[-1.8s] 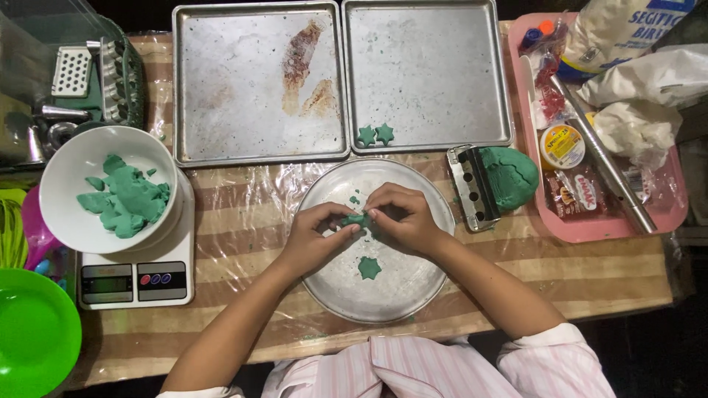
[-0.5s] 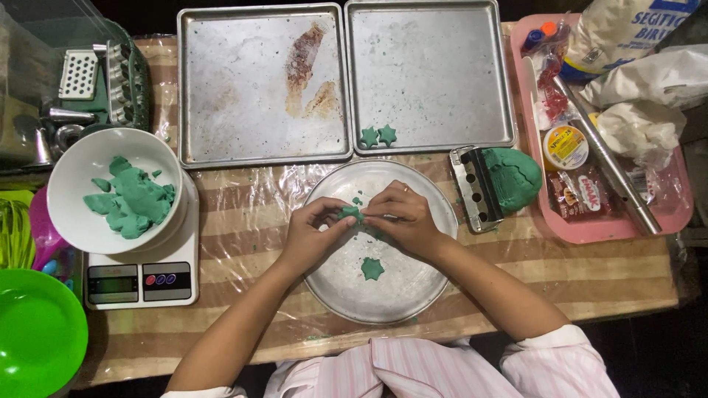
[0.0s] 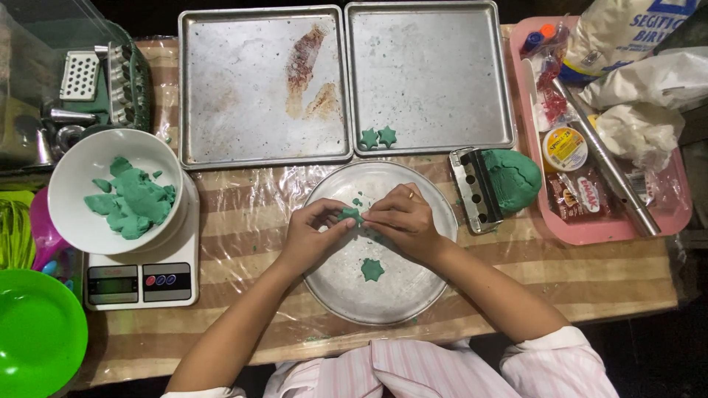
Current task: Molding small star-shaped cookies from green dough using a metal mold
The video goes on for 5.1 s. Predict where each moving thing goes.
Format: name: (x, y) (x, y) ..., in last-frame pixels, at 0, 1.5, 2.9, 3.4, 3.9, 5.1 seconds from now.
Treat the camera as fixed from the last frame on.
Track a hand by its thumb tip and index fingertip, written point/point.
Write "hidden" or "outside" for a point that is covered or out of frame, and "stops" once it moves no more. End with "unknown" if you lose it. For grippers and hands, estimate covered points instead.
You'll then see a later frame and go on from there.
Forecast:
left hand: (355, 221)/(349, 207) (359, 234)/(352, 218) (358, 225)/(354, 207) (355, 223)/(352, 207) (350, 219)/(347, 203) (354, 224)/(347, 207)

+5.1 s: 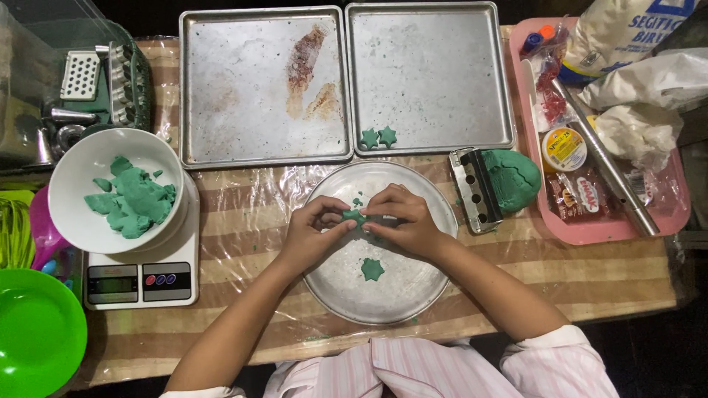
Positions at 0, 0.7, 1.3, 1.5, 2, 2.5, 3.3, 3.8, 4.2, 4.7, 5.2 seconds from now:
right hand: (362, 224)/(363, 214) (362, 226)/(364, 222) (376, 204)/(370, 211) (363, 222)/(365, 213) (367, 212)/(365, 211) (368, 209)/(368, 204) (360, 224)/(361, 217) stops

